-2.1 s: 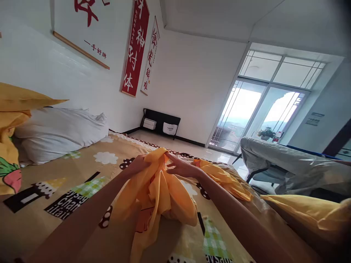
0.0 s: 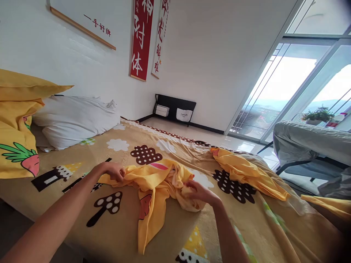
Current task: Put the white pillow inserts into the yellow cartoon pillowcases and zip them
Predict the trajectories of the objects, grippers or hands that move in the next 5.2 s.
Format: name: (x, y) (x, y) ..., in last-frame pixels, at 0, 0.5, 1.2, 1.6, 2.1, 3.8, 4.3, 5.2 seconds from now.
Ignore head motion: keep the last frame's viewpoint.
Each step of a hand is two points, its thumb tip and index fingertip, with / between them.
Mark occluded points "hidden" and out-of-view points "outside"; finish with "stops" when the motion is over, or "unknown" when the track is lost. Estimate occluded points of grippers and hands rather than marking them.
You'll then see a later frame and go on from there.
yellow rabbit pillowcase: (154, 188) (154, 191) (161, 186) (157, 199) (158, 203) (163, 184) stops
left hand: (124, 179)/(120, 175) (153, 174)/(154, 170) (161, 182)/(156, 183) (165, 179)/(174, 164) (154, 198)/(155, 191) (127, 143)/(124, 145) (124, 138)/(120, 142) (136, 147)/(132, 148)
right hand: (186, 190)/(186, 185) (177, 201)/(172, 196) (208, 172)/(208, 165) (180, 186)/(169, 176) (182, 195)/(178, 191) (227, 167)/(230, 168) (239, 167)/(238, 167) (212, 168)/(217, 155)

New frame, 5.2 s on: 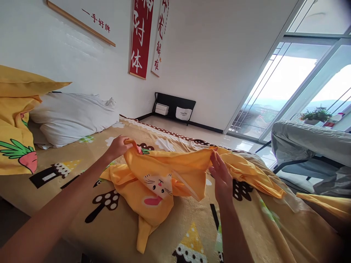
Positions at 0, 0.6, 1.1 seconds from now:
yellow rabbit pillowcase: (159, 183) (157, 193) (157, 193)
left hand: (134, 145)/(130, 146) (173, 163)/(168, 167) (169, 150)/(157, 155)
right hand: (209, 166)/(215, 154) (190, 190)/(185, 172) (169, 195)/(172, 195)

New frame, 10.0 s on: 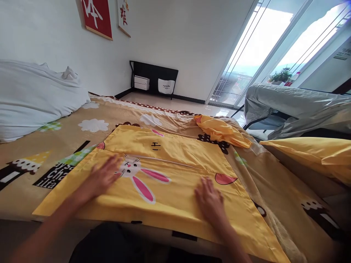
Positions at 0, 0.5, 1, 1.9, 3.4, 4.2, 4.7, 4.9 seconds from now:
left hand: (118, 173)/(122, 161) (126, 194)/(134, 179) unknown
right hand: (198, 192)/(201, 181) (168, 215)/(166, 194) (220, 203)/(222, 190) (203, 149)/(204, 144) (208, 149)/(210, 145) (182, 164)/(178, 151) (171, 177)/(165, 162) (169, 183)/(161, 170)

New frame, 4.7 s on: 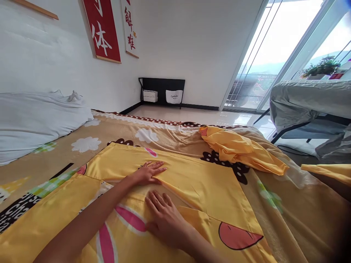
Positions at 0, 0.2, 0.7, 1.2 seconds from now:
left hand: (161, 183)/(167, 169) (162, 181)/(167, 166) (164, 179)/(165, 165) (140, 177)/(142, 162)
right hand: (148, 224)/(146, 197) (142, 237)/(137, 211) (152, 209)/(149, 192) (172, 186)/(174, 174)

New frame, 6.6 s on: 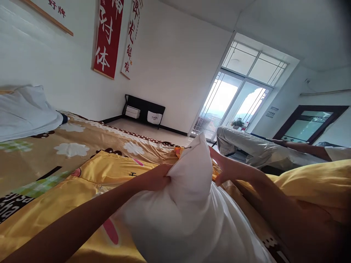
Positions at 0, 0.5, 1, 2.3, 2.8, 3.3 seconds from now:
yellow rabbit pillowcase: (104, 208) (104, 208) (104, 208) (101, 217) (109, 214) (105, 215)
white pillow insert: (195, 216) (193, 209) (177, 219) (193, 212) (194, 207) (179, 207)
left hand: (168, 181)/(185, 182) (146, 198)/(149, 200) (148, 187)/(149, 197) (130, 213)/(126, 217) (106, 193)/(110, 188) (105, 194)/(115, 185)
right hand: (201, 171)/(195, 155) (183, 156)/(187, 151) (159, 171)/(160, 167) (149, 183)/(147, 180) (140, 193)/(139, 188) (128, 181)/(125, 179)

